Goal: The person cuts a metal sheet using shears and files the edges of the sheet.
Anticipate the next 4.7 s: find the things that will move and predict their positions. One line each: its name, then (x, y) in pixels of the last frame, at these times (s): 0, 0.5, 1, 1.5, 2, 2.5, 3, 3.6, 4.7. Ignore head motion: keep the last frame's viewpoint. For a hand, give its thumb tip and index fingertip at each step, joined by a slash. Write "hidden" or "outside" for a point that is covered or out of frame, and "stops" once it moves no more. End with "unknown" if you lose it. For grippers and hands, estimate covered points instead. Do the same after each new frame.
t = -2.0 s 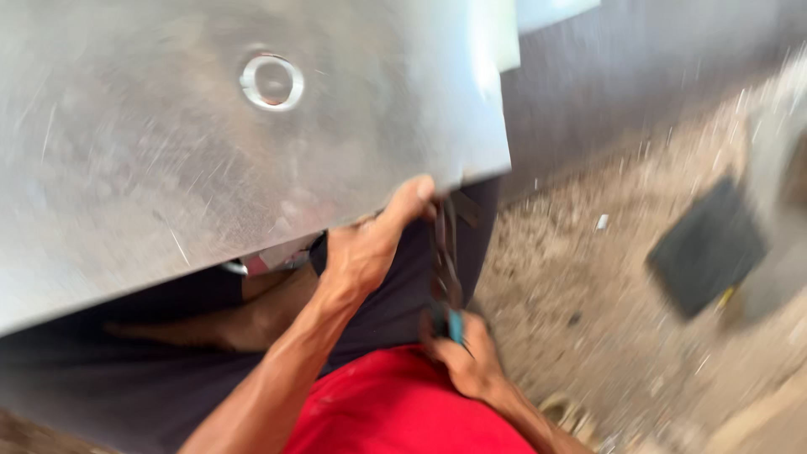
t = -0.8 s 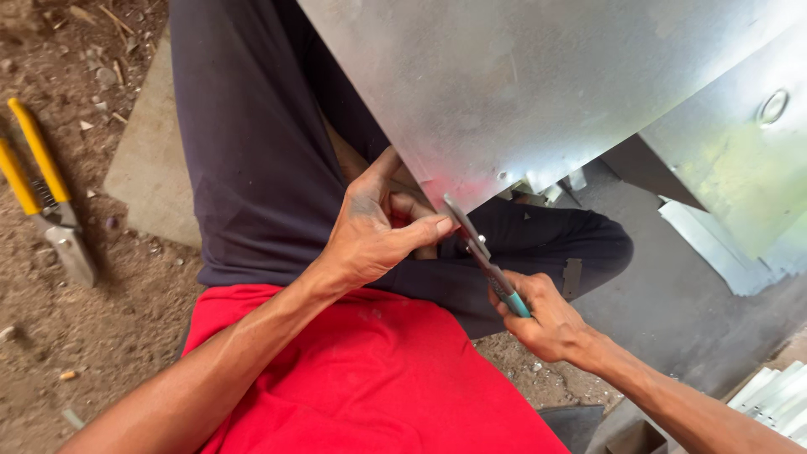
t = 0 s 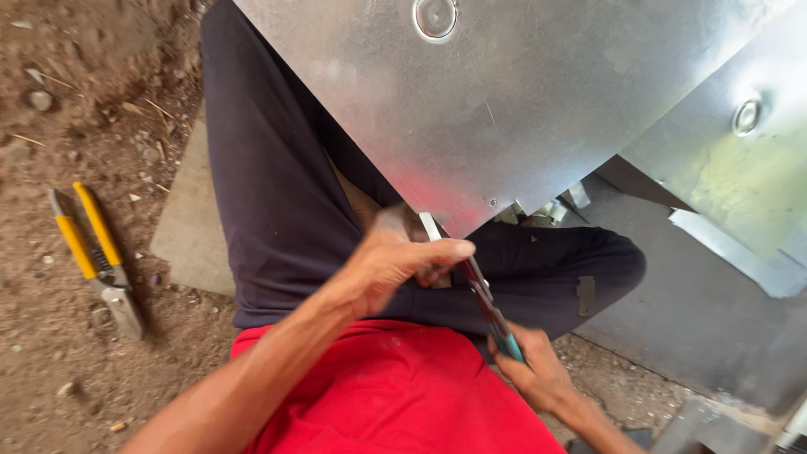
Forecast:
large metal sheet: (479, 82) (469, 95) (475, 68) (573, 137) (563, 142) (541, 121) (555, 133) (575, 141) (555, 127)
teal-handled shears: (484, 296) (548, 335) (556, 345) (567, 324) (558, 316) (534, 346) (511, 333) (584, 292) (572, 280)
left hand: (453, 246)/(439, 233) (436, 240)/(440, 226) (481, 220)/(481, 187) (597, 267)/(594, 263) (593, 267)/(587, 258) (528, 271)/(521, 263) (474, 154)/(465, 161) (604, 217)/(595, 223) (635, 228)/(617, 226)
right hand: (501, 355)/(498, 350) (510, 383)/(503, 368) (518, 391)/(506, 379) (518, 371)/(509, 335) (521, 371)/(509, 341) (508, 394)/(501, 387) (495, 381)/(490, 391) (590, 347)/(563, 325) (528, 337)/(536, 328)

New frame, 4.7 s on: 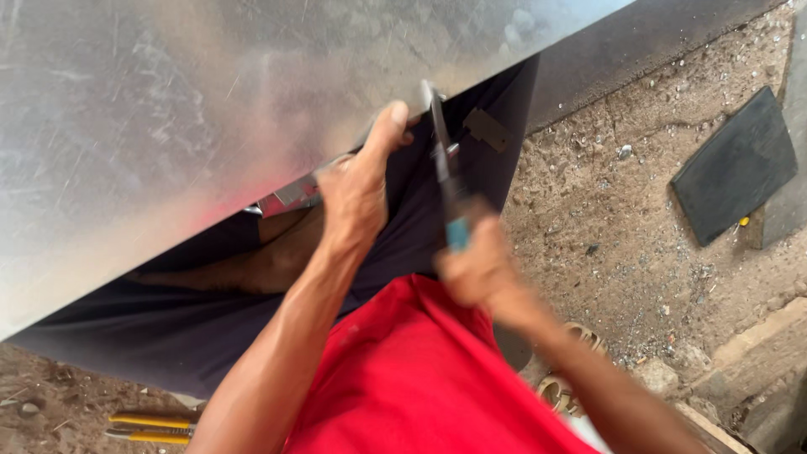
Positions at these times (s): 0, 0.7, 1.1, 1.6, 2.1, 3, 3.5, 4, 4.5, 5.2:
large metal sheet: (214, 113) (204, 178) (182, 199) (265, 156) (244, 156) (72, 204) (36, 240) (75, 209) (112, 227) (151, 151)
teal-handled shears: (446, 170) (453, 250) (453, 250) (453, 250) (450, 251) (301, 335) (263, 263) (348, 250) (331, 243) (447, 285)
left hand: (398, 110)/(398, 110) (461, 141)/(449, 134) (460, 142)/(455, 142) (357, 255)/(336, 200) (147, 312)/(166, 291) (172, 269)/(182, 249) (142, 291)/(167, 261) (241, 216)/(250, 203) (312, 184)/(314, 173) (373, 143)/(377, 135)
right hand: (457, 256)/(461, 237) outside/(565, 381) outside/(504, 412) (511, 303)/(529, 252) (491, 295)/(512, 269) (392, 316)/(374, 295) (374, 272)/(368, 253) (421, 310)/(393, 272) (344, 321)/(340, 311) (492, 321)/(496, 293)

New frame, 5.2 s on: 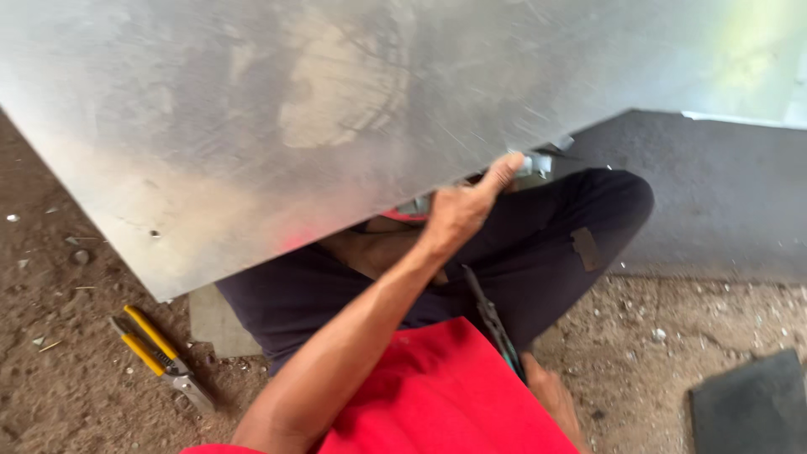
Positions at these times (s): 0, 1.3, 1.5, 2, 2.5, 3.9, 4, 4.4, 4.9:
large metal sheet: (340, 107) (332, 134) (341, 156) (333, 82) (352, 63) (362, 51) (376, 62) (448, 76) (480, 78)
teal-handled shears: (493, 322) (507, 300) stops
small dark flat metal piece: (585, 248) (585, 248) (585, 248) (563, 214) (536, 131) hidden hidden (553, 266) (550, 256)
left hand: (513, 164)/(507, 164) (107, 295)/(109, 294) (59, 395)/(49, 397) (308, 198)/(312, 220) (436, 190)/(440, 194) (447, 187)/(444, 187) (470, 189)/(477, 199) (467, 226)/(543, 166) (475, 220)/(576, 169)
right hand: (516, 377)/(523, 355) (529, 188)/(537, 205) (490, 251)/(494, 254) (565, 210)/(587, 199) (558, 127)/(563, 120) (502, 287)/(492, 284) (543, 250)/(558, 244) (584, 272)/(592, 262) (542, 230)/(554, 224)

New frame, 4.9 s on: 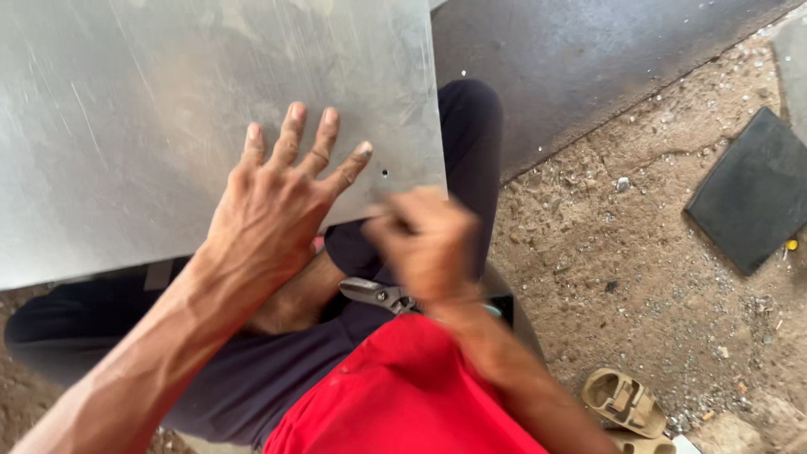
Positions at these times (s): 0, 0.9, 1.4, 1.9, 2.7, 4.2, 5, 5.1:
large metal sheet: (208, 120) (209, 123) (256, 119) (250, 116) (68, 212) (60, 207) (76, 174) (73, 183)
teal-handled shears: (397, 300) (485, 237) (428, 218) (439, 228) (300, 289) (267, 276) (416, 246) (421, 243)
small dark flat metal piece: (456, 203) (445, 178) stops
left hand: (320, 239)/(373, 142) (352, 173)/(362, 174) (388, 166)/(394, 165) (395, 158)/(402, 161) (164, 326)/(181, 314) (192, 320)/(216, 315) (223, 302)/(204, 298) (222, 286)/(223, 276)
right hand: (383, 215)/(392, 202) (461, 299)/(455, 297) (431, 294)/(409, 263) (440, 297)/(427, 288) (367, 319)/(343, 291) (325, 298)/(326, 292) (460, 280)/(457, 278) (457, 277)/(453, 277)

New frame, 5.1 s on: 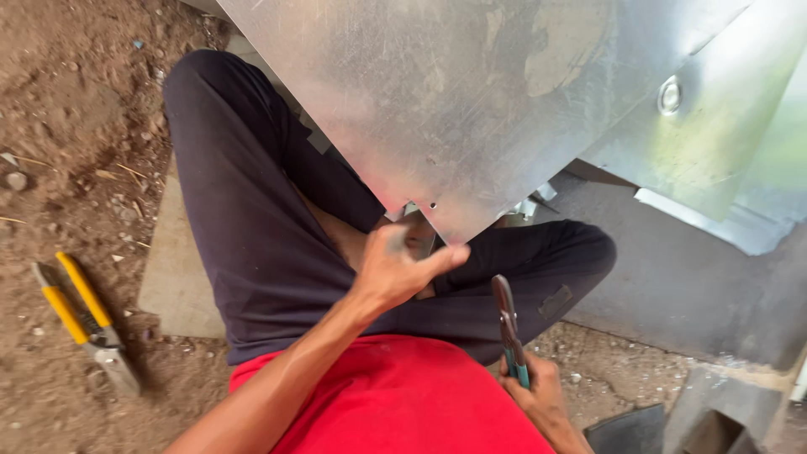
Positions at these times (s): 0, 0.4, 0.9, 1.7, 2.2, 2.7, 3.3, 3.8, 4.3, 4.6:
large metal sheet: (454, 88) (401, 58) (346, 53) (452, 87) (531, 134) (516, 138) (503, 135) (358, 76) (313, 67) (304, 74)
teal-handled shears: (509, 330) (468, 270) (416, 220) (500, 300) (516, 305) (506, 301) (523, 294) (478, 286) (449, 216) (444, 213)
left hand: (458, 247)/(444, 235) (323, 196)/(338, 197) (273, 213)/(285, 183) (507, 232)/(503, 225) (563, 248)/(558, 244) (547, 248)/(541, 242) (544, 255)/(535, 253) (386, 209)/(356, 187) (319, 207)/(314, 199) (350, 229)/(352, 214)
right hand: (509, 376)/(505, 372) (496, 325)/(474, 302) (465, 264)/(440, 249) (477, 367)/(458, 329) (487, 364)/(481, 305) (479, 353)/(468, 321) (488, 325)/(479, 327) (484, 338)/(483, 335) (480, 277)/(458, 248) (482, 269)/(458, 240)

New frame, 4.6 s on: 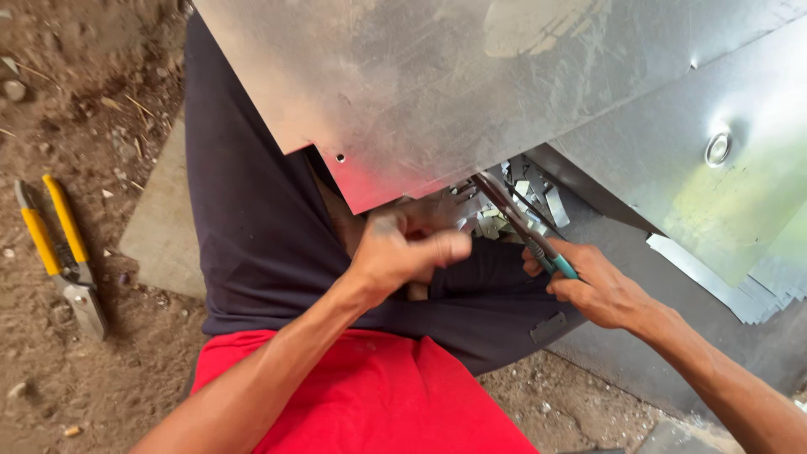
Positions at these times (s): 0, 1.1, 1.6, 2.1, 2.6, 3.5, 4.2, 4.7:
large metal sheet: (448, 69) (413, 86) (418, 89) (426, 97) (413, 97) (425, 84) (454, 77) (466, 44)
teal-handled shears: (523, 227) (468, 218) (506, 206) (504, 204) (460, 237) (450, 202) (504, 268) (595, 387)
left hand: (454, 227)/(451, 212) (433, 176)/(435, 169) (421, 177)/(421, 167) (421, 177)/(425, 170) (431, 177)/(429, 172) (371, 174)/(373, 166) (465, 234)/(450, 231) (493, 190)/(481, 177)
right hand: (556, 288)/(529, 254) (448, 314)/(437, 281) (537, 276)/(515, 250) (556, 253)/(546, 252) (445, 339)/(425, 287) (457, 291)/(439, 252) (486, 323)/(477, 306) (520, 386)/(525, 374)

